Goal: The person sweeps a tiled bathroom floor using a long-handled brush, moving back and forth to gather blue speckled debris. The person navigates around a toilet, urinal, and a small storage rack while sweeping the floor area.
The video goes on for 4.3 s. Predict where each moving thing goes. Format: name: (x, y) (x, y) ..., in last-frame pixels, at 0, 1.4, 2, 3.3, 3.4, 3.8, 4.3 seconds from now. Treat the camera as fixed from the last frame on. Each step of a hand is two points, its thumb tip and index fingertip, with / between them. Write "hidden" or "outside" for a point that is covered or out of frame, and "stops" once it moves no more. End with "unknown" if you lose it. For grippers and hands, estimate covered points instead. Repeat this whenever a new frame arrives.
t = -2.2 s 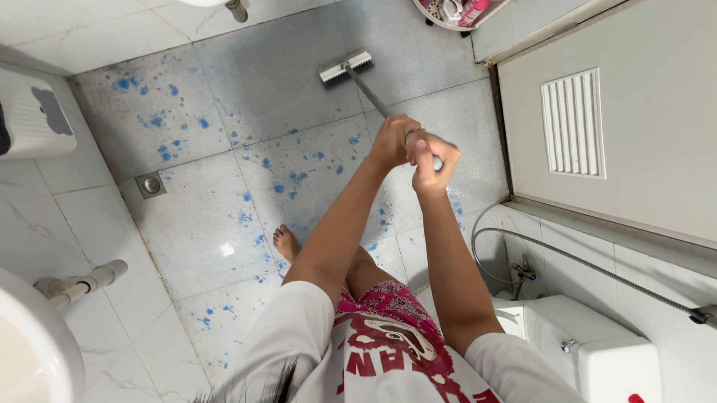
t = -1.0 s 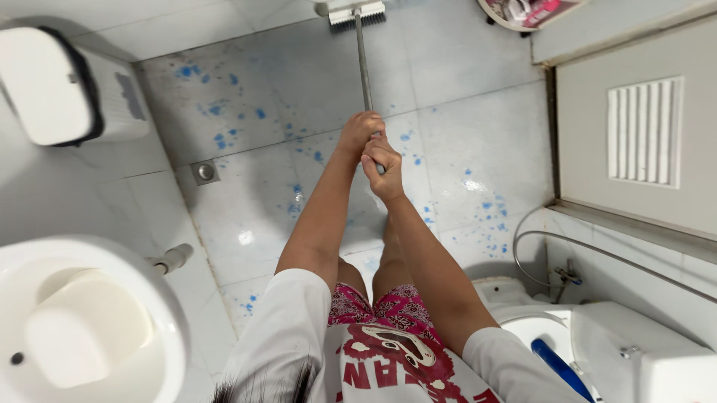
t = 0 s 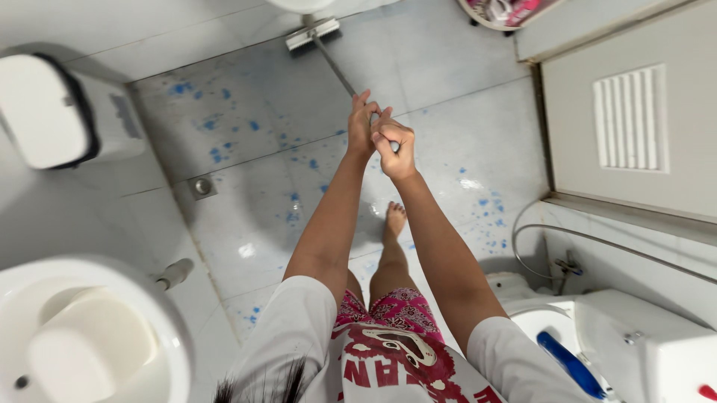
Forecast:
long-handled floor brush: (327, 56) (471, 29) (467, 86) (465, 149) (465, 134) (471, 141) (479, 114)
left hand: (387, 112)/(377, 118) (499, 99)/(500, 95) (497, 147)/(488, 148) (481, 204)/(467, 210) (481, 194)/(465, 195) (485, 193)/(473, 194) (475, 180)/(470, 182)
right hand: (377, 135)/(380, 142) (507, 99)/(500, 112) (510, 148)/(499, 163) (495, 226)/(484, 235) (486, 216)/(477, 224) (488, 209)/(481, 219) (483, 200)/(478, 206)

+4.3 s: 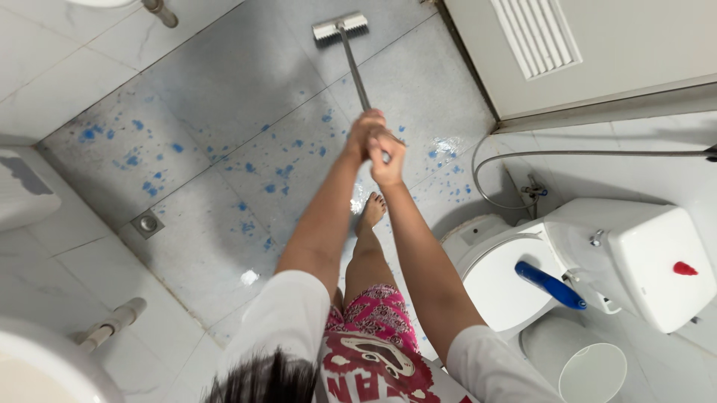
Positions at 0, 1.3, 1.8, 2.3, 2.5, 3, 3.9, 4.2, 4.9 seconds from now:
long-handled floor brush: (348, 53) (390, 49) (363, 12) (340, 47) (326, 51) (301, 52) (255, 148) (208, 152) (192, 183)
left hand: (386, 127)/(381, 130) (464, 73)/(453, 88) (427, 58)/(418, 70) (417, 72)/(407, 92) (408, 85)/(397, 98) (392, 71)/(387, 83) (353, 139)/(342, 150) (317, 145)/(307, 155) (297, 156)/(288, 170)
right hand: (372, 139)/(374, 147) (469, 70)/(463, 92) (429, 58)/(427, 74) (421, 79)/(422, 100) (413, 95)/(414, 109) (394, 76)/(395, 94) (347, 158)/(356, 168) (307, 164)/(317, 173) (283, 183)/(294, 191)

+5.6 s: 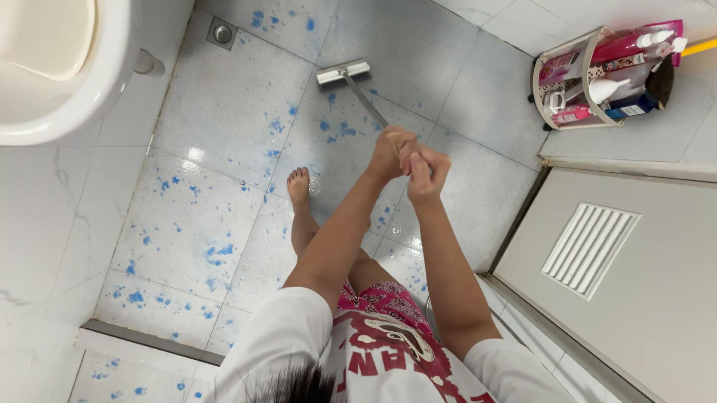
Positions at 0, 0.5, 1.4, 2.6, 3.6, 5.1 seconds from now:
long-handled floor brush: (356, 90) (345, 58) (318, 42) (310, 59) (338, 90) (384, 111)
left hand: (418, 152)/(403, 151) (384, 127)/(378, 127) (362, 145)/(353, 142) (338, 156)/(325, 158) (356, 173)/(349, 174) (379, 179)/(366, 177)
right hand: (414, 157)/(409, 171) (376, 144)/(374, 151) (348, 141)/(340, 157) (310, 162)/(307, 173) (338, 183)/(332, 196) (349, 183)/(345, 190)

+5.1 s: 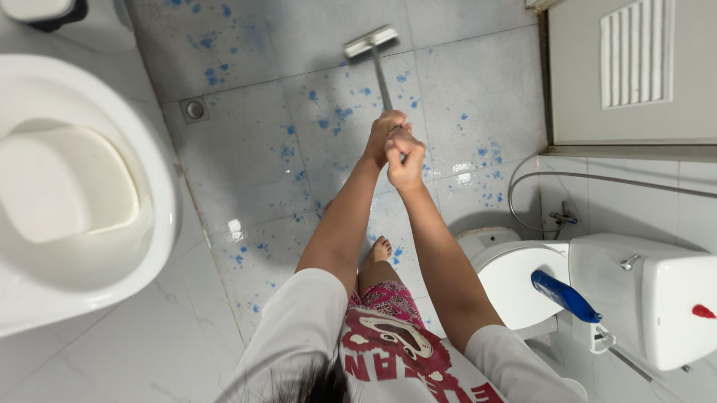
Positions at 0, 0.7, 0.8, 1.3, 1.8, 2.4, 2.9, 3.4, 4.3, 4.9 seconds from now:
long-handled floor brush: (378, 64) (386, 57) (390, 38) (410, 65) (412, 57) (410, 37) (402, 62) (401, 53) (401, 42) outside
left hand: (408, 126)/(397, 133) (429, 127)/(419, 132) (425, 118)/(420, 122) (445, 135)/(437, 143) (446, 127)/(433, 136) (433, 120)/(427, 125) (434, 129)/(426, 137) (429, 121)/(434, 110) (448, 111)/(442, 110) (475, 40)/(472, 36)
right hand: (392, 143)/(393, 152) (433, 135)/(425, 150) (426, 126)/(420, 140) (444, 144)/(438, 158) (446, 133)/(442, 151) (445, 124)/(438, 140) (445, 137)/(435, 153) (441, 119)/(432, 132) (453, 95)/(443, 112) (483, 5)/(474, 27)

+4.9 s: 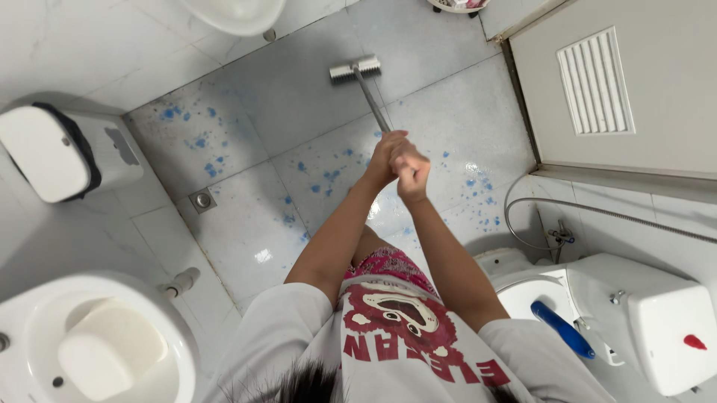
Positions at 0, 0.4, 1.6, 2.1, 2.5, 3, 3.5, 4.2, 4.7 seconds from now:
long-handled floor brush: (364, 87) (361, 36) (396, 120) (417, 144) (432, 204) (446, 187) (466, 181) (485, 184) (492, 212)
left hand: (412, 156)/(409, 154) (411, 124)/(393, 127) (429, 185)/(412, 191) (425, 213)/(415, 213) (453, 253)/(435, 255) (453, 249)/(441, 250) (458, 245)/(450, 242) (465, 245)/(457, 242) (464, 269)/(455, 266)
right hand: (400, 159)/(399, 171) (392, 122)/(388, 135) (418, 194)/(410, 207) (414, 226)/(411, 231) (449, 272)/(439, 282) (451, 265)/(441, 272) (458, 257)/(447, 263) (469, 258)/(456, 263) (465, 280)/(454, 286)

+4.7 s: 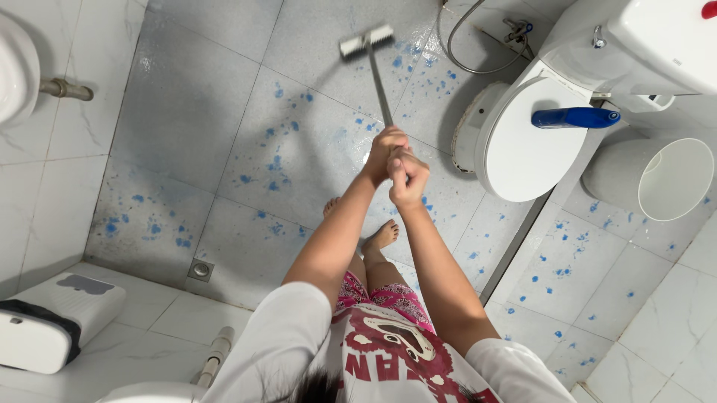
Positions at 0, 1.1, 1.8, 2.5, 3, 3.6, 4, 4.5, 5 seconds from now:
long-handled floor brush: (374, 67) (416, 59) (474, 87) (470, 100) (449, 103) (421, 7) (474, 40) (485, 36) (493, 81)
left hand: (410, 146)/(399, 150) (450, 140)/(436, 142) (489, 153)/(481, 155) (489, 166)/(482, 168) (475, 170)/(467, 171) (437, 101)/(434, 104) (472, 145)/(462, 147) (470, 128)/(461, 123) (477, 172)/(467, 173)
right hand: (395, 157)/(394, 171) (438, 142)/(435, 154) (500, 159)/(491, 168) (504, 182)/(497, 190) (486, 183)/(485, 199) (442, 109)/(436, 120) (484, 135)/(469, 146) (479, 119)/(468, 128) (494, 172)/(479, 179)

